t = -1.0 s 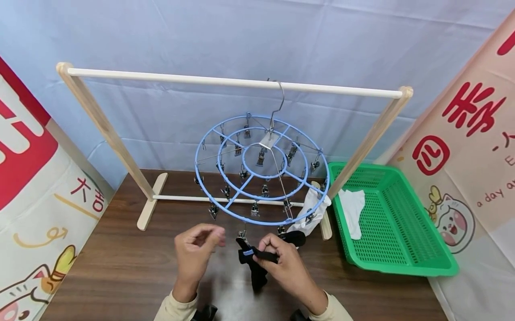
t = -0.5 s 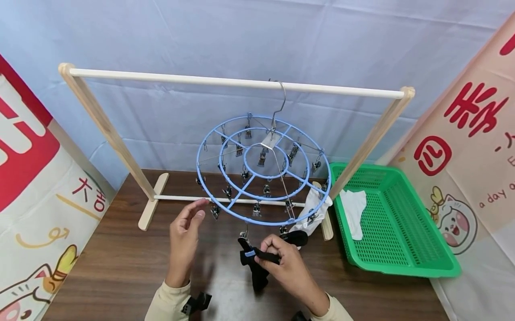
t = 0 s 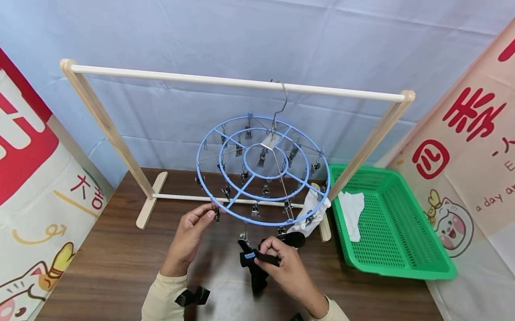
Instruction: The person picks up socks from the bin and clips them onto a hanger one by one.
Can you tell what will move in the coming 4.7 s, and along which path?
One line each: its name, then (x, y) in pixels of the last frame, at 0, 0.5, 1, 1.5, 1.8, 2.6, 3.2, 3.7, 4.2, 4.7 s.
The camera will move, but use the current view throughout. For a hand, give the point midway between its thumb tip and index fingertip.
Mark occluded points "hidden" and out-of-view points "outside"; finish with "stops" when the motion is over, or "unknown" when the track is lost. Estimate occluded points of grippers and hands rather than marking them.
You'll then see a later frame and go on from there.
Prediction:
black sock: (257, 269) (257, 271) (258, 270) (257, 270) (258, 270) (265, 263) (270, 261) (275, 258) (275, 244) (274, 252)
left hand: (223, 208) (228, 215) (226, 223) (225, 226) (225, 229) (234, 237) (246, 245) stops
right hand: (264, 259) (263, 261) (265, 259) (263, 254) (264, 255) (274, 252) (280, 252) (286, 252) (302, 253) (345, 216)

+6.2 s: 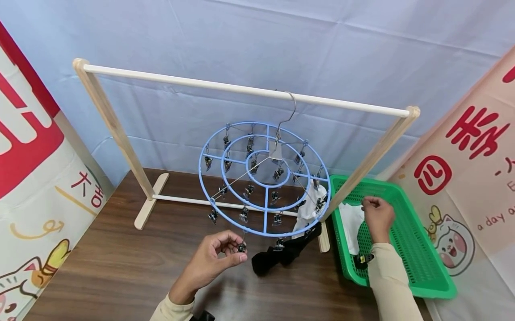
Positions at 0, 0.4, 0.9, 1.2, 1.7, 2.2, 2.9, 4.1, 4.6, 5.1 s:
white sock: (352, 221) (352, 221) (350, 219) (350, 219) (351, 219) (351, 218) (352, 217) (353, 212) (354, 210) (358, 206)
right hand: (371, 198) (372, 200) (367, 210) (364, 211) (361, 217) (362, 213) (364, 208) (372, 201) (376, 201) (386, 198)

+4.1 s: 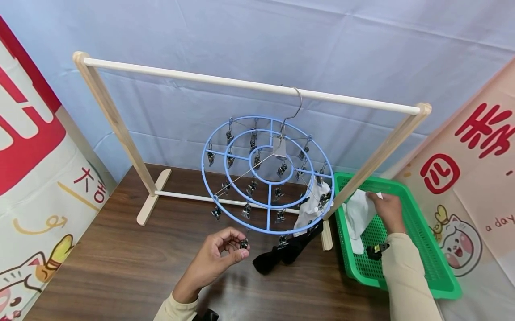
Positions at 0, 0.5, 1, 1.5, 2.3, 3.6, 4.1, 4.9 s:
white sock: (360, 212) (361, 209) (365, 206) (369, 208) (354, 229) (317, 257) (308, 264) (296, 269)
right hand: (377, 200) (382, 199) (392, 197) (394, 197) (376, 207) (332, 239) (323, 246) (308, 252)

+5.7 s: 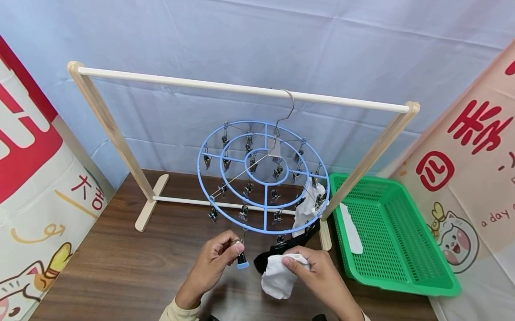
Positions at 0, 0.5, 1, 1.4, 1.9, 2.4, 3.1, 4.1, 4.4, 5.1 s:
white sock: (279, 276) (273, 279) (269, 280) (270, 279) (269, 276) (265, 276) (262, 276) (254, 279) (255, 283) (250, 281)
right hand: (289, 261) (279, 264) (276, 264) (277, 263) (276, 260) (271, 261) (268, 259) (257, 263) stops

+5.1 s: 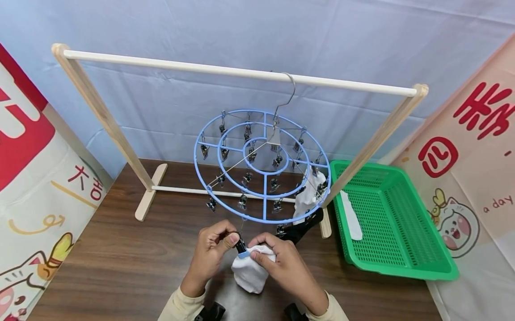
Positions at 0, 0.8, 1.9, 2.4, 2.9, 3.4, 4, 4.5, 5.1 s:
white sock: (250, 271) (246, 268) (250, 262) (246, 261) (247, 262) (247, 263) (248, 262) (247, 262) (242, 262)
left hand: (245, 237) (245, 237) (245, 237) (245, 236) (245, 235) (242, 232) (227, 225) (208, 201) (218, 199)

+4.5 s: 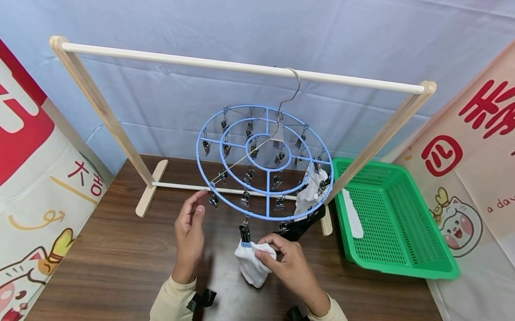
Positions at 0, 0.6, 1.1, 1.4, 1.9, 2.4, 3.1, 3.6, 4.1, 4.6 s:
white sock: (253, 265) (248, 265) (249, 265) (249, 265) (249, 264) (248, 264) (236, 243) stops
left hand: (210, 199) (220, 196) (222, 200) (223, 202) (221, 204) (219, 205) (217, 207) (216, 209) (216, 211) (219, 209)
right hand: (261, 250) (260, 251) (261, 251) (262, 252) (263, 252) (264, 252) (279, 247) (314, 225) (343, 203) (353, 193)

